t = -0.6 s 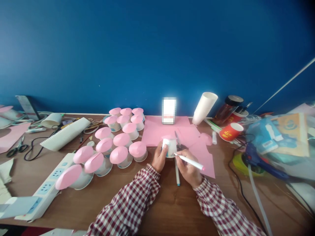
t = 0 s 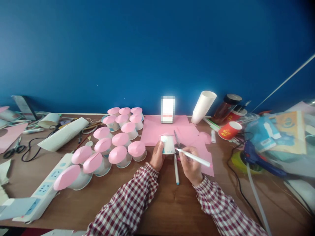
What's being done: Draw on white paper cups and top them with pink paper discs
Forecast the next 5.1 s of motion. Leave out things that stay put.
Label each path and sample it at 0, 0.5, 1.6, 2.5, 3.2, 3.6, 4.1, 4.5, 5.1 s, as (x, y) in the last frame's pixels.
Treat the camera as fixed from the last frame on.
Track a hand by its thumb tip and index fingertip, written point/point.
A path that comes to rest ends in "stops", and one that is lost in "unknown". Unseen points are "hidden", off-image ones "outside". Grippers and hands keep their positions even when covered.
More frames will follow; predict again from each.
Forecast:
white marker with pink end: (193, 157) (192, 158) (190, 158) (189, 162) (190, 158) (194, 158) (190, 160) (190, 160) (189, 163)
right hand: (181, 154)/(182, 151) (180, 155)/(179, 152) (179, 155)/(178, 153) (177, 156)/(176, 155) (177, 155)/(177, 154) (181, 155)/(181, 152) (178, 156)/(178, 155) stops

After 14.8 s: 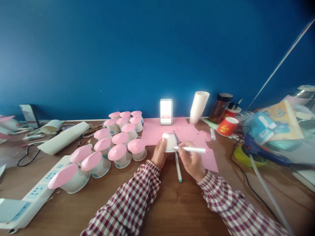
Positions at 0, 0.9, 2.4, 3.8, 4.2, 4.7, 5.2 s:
right hand: (180, 147)/(179, 148) (179, 147)/(179, 147) (180, 146)/(180, 147) (177, 147)/(179, 149) (178, 146)/(178, 146) (183, 142)/(181, 138) (183, 142)/(182, 137)

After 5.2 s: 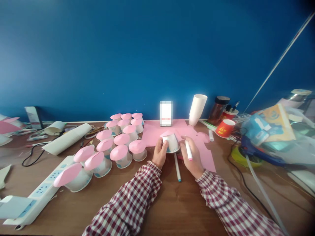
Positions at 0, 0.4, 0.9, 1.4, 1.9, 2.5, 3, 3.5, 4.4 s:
white paper cup with pink disc: (170, 142) (174, 143) (173, 144) (161, 167) (108, 190) (103, 182) stops
white marker with pink end: (188, 149) (189, 149) (194, 146) (194, 145) (191, 147) (190, 147) (187, 149) (191, 140) (185, 146)
left hand: (168, 141)/(169, 137) (173, 144)/(172, 139) (176, 147)/(171, 139) (161, 172)/(154, 159) (111, 195)/(96, 186) (138, 195)/(141, 185) (144, 160)/(147, 150) (150, 162)/(153, 154) (180, 164)/(171, 168)
right hand: (182, 143)/(181, 138) (184, 143)/(184, 136) (189, 140)/(189, 135) (189, 140)/(189, 135) (186, 141)/(186, 136) (185, 142)/(183, 137) (182, 143)/(180, 138) (192, 142)/(189, 131) (187, 142)/(183, 133)

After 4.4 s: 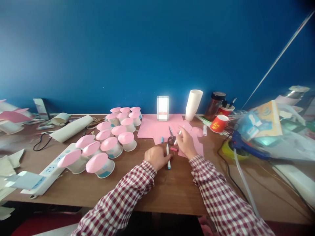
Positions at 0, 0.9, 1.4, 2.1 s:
white marker with pink end: (178, 138) (182, 133) (180, 136) hidden
white marker with blue end: (168, 157) (165, 149) (166, 149) (162, 143)
left hand: (171, 154)/(163, 158) (165, 147)/(165, 151) (166, 147)/(165, 151) (161, 140)/(162, 146)
right hand: (179, 135)/(177, 126) (182, 136)/(184, 130) (180, 138)/(181, 138) (169, 147)/(167, 129)

